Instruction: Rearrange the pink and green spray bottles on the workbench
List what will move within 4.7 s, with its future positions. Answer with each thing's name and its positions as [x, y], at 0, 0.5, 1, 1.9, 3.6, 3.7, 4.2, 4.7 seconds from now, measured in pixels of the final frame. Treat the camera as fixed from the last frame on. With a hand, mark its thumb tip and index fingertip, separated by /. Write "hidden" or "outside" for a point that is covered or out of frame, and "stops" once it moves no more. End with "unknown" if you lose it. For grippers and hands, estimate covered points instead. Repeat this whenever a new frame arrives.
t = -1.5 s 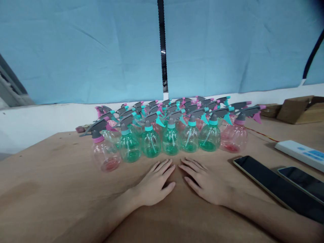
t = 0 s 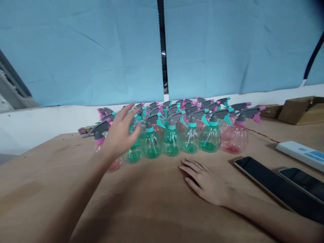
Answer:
green spray bottle: [133, 148] [131, 143] [133, 159] [165, 163] hidden [166, 163] stops
left hand: [141, 124]/[142, 111] [131, 123]/[129, 114] [135, 131]/[133, 129] [169, 147]/[166, 127] unknown

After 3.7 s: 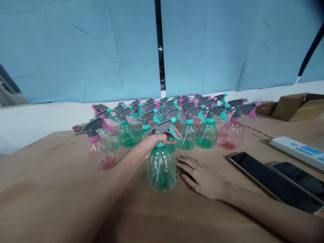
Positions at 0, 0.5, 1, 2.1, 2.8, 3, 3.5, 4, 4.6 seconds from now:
green spray bottle: [161, 161] [160, 160] [162, 160] [161, 161] [160, 162] [144, 167] [126, 148] [127, 142] [126, 141]
left hand: [170, 141]/[179, 133] [167, 140]/[176, 132] [169, 140]/[178, 131] [169, 141]/[176, 134] [168, 142]/[174, 132] [152, 148]/[157, 136] [132, 145]/[126, 135] [129, 150]/[120, 134] [171, 183]/[171, 163]

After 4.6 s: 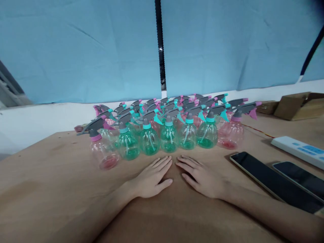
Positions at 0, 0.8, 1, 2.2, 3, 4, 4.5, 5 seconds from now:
green spray bottle: [149, 136] [149, 136] [149, 136] [149, 136] [149, 149] [170, 163] [170, 156] [170, 157]
left hand: [172, 183]/[172, 162] [171, 179]/[174, 164] [171, 179]/[174, 164] [163, 157]/[166, 151] [150, 123]/[152, 119] [181, 154]/[195, 143] [173, 138]/[182, 129] [176, 138]/[187, 129]

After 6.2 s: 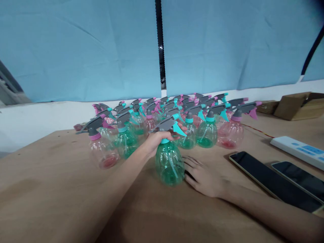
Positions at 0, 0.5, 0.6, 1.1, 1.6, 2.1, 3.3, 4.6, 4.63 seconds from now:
green spray bottle: [169, 157] [169, 157] [169, 157] [168, 156] [169, 159] [152, 155] [148, 136] stops
left hand: [175, 138]/[185, 127] [174, 137]/[184, 127] [174, 138]/[184, 128] [172, 137]/[180, 133] [176, 140]/[187, 131] [162, 138]/[166, 133] [167, 178]/[169, 158] [168, 181]/[171, 164] unknown

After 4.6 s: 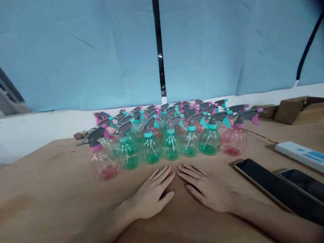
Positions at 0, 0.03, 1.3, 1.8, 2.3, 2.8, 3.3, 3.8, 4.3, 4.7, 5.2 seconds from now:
green spray bottle with pale collar: [171, 141] [171, 141] [171, 141] [171, 141] [171, 141] [171, 158] [172, 170] [170, 171] stops
right hand: [188, 188]/[177, 175] [188, 188]/[177, 175] [188, 188]/[178, 176] [188, 188]/[178, 176] [189, 188]/[179, 177] [190, 183]/[184, 165] [190, 184]/[182, 171] [190, 185]/[182, 174] stops

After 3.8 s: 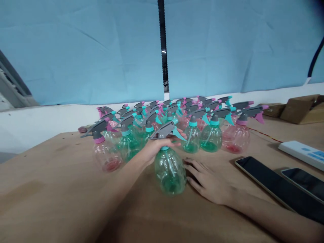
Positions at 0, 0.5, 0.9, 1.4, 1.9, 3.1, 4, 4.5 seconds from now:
green spray bottle with pale collar: [169, 165] [167, 162] [167, 163] [167, 163] [166, 161] [169, 163] [172, 166] [168, 157]
left hand: [174, 144]/[187, 133] [169, 142]/[177, 134] [171, 144]/[181, 134] [172, 143]/[181, 134] [171, 142]/[178, 133] [177, 145]/[186, 136] [184, 149]/[191, 135] [171, 172]/[158, 147]

